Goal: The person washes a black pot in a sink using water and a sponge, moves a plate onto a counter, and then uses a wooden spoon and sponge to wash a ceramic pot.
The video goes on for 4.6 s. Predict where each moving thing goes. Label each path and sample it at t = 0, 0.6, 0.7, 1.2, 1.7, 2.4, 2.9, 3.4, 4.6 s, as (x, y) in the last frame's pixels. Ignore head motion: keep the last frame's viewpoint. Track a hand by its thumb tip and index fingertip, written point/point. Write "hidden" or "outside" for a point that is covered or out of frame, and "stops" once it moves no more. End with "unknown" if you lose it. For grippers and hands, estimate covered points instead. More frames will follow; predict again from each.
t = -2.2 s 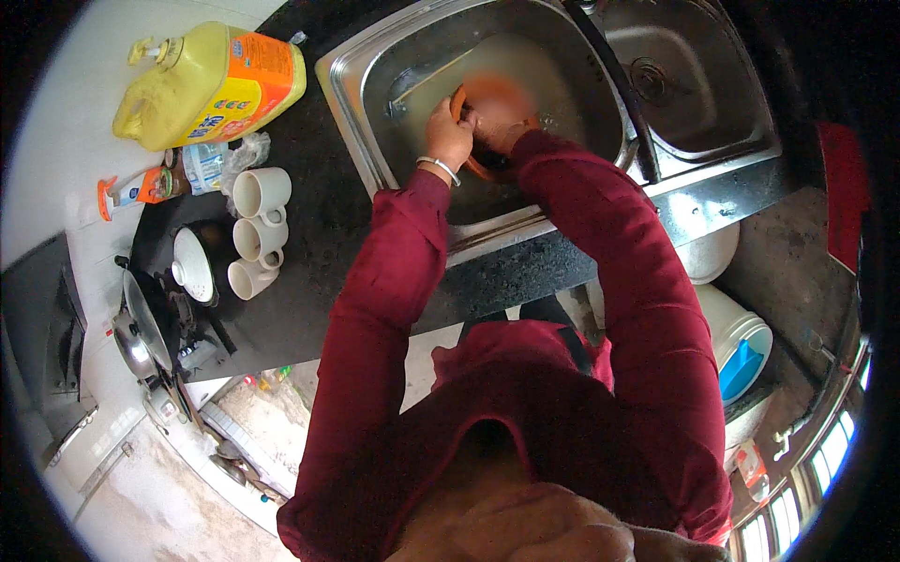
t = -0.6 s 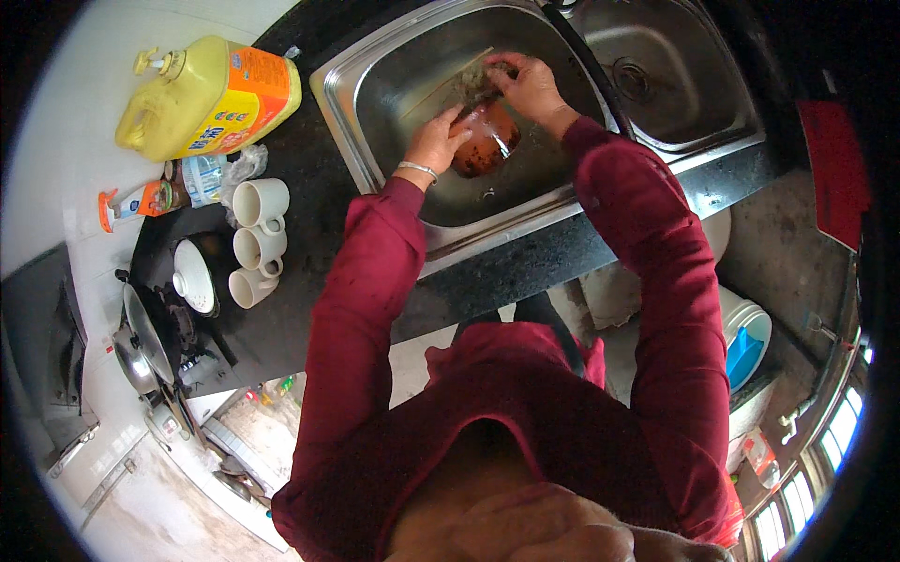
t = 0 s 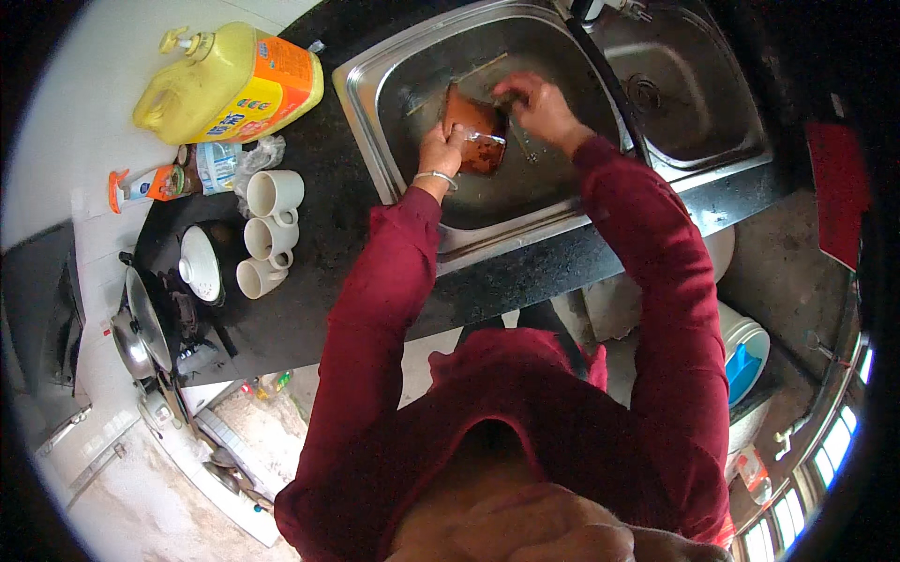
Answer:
orange ceramic pot: (475, 131) (480, 132) (477, 131) (451, 88) (429, 114) (464, 133) (457, 139) (452, 143) (480, 129)
grey-brown scrubbing sponge: (506, 98) (484, 71) (510, 71) (485, 152) (457, 137) (512, 51) (480, 71) (491, 80) hidden
left hand: (461, 129)/(462, 124) (435, 121)/(446, 122) (426, 123)/(436, 121) (425, 135)/(428, 127) (405, 125)/(415, 112) (403, 139)/(416, 126) (397, 147)/(412, 126) (395, 152)/(408, 133) (487, 202)/(489, 175)
right hand: (516, 110)/(500, 98) (497, 71)/(482, 69) (509, 73)/(491, 76) (502, 120)/(458, 132) (482, 157)/(459, 132) (519, 51)/(506, 38) (493, 94)/(474, 64) (496, 109)/(480, 83) (516, 125)/(509, 94)

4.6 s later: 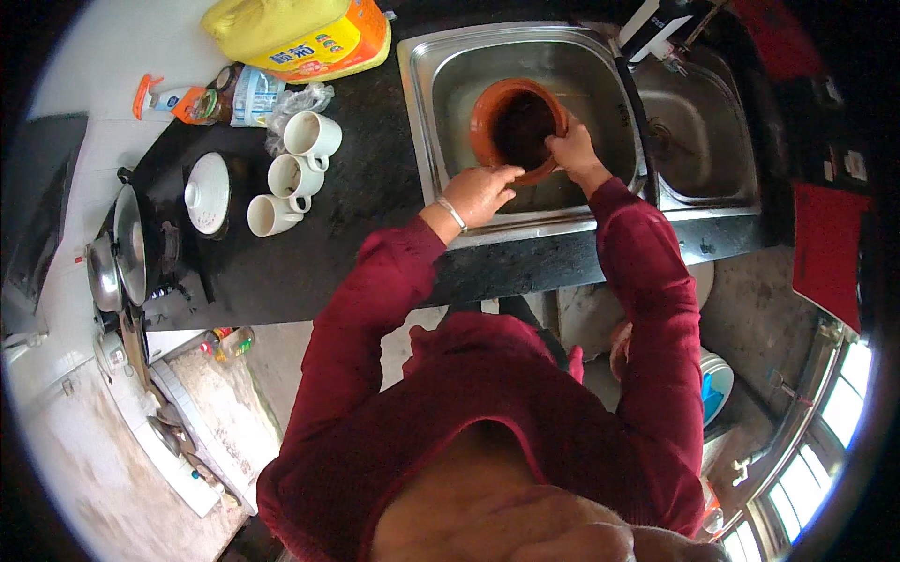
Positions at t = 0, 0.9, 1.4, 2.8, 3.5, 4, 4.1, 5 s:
orange ceramic pot: (517, 129) (520, 97) (527, 89) (471, 88) (472, 79) (466, 76) (457, 86) (366, 204)
left hand: (512, 193)/(518, 169) (506, 114)/(505, 110) (490, 108)/(485, 94) (442, 125)/(436, 111) (432, 112)/(394, 78) (423, 121)/(392, 93) (425, 130)/(403, 109) (368, 258)/(342, 237)
right hand: (548, 134)/(547, 106) (571, 131)/(555, 86) (572, 114)/(581, 74) (530, 101)/(523, 105) (537, 117)/(531, 104) (568, 145)/(568, 134) (565, 141)/(564, 128) (684, 84)/(665, 82)

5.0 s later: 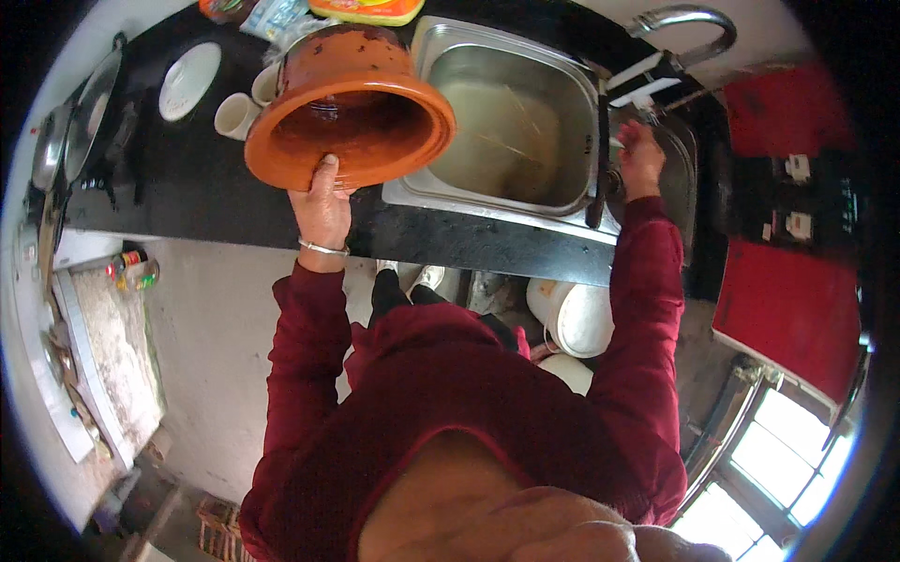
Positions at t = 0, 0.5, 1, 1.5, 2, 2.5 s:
orange ceramic pot: (350, 110) (197, 225) (148, 354) (172, 446) (197, 472) (130, 429)
left hand: (331, 157)/(313, 133) (211, 268)/(192, 253) (167, 381)/(159, 379) (188, 465)/(170, 477) (213, 495)/(197, 505) (177, 451)/(174, 461)
right hand: (646, 127)/(630, 122) (626, 126)/(611, 123) (387, 125)/(381, 131) (160, 398)/(173, 417) (191, 450)/(197, 460) (121, 407)/(124, 417)

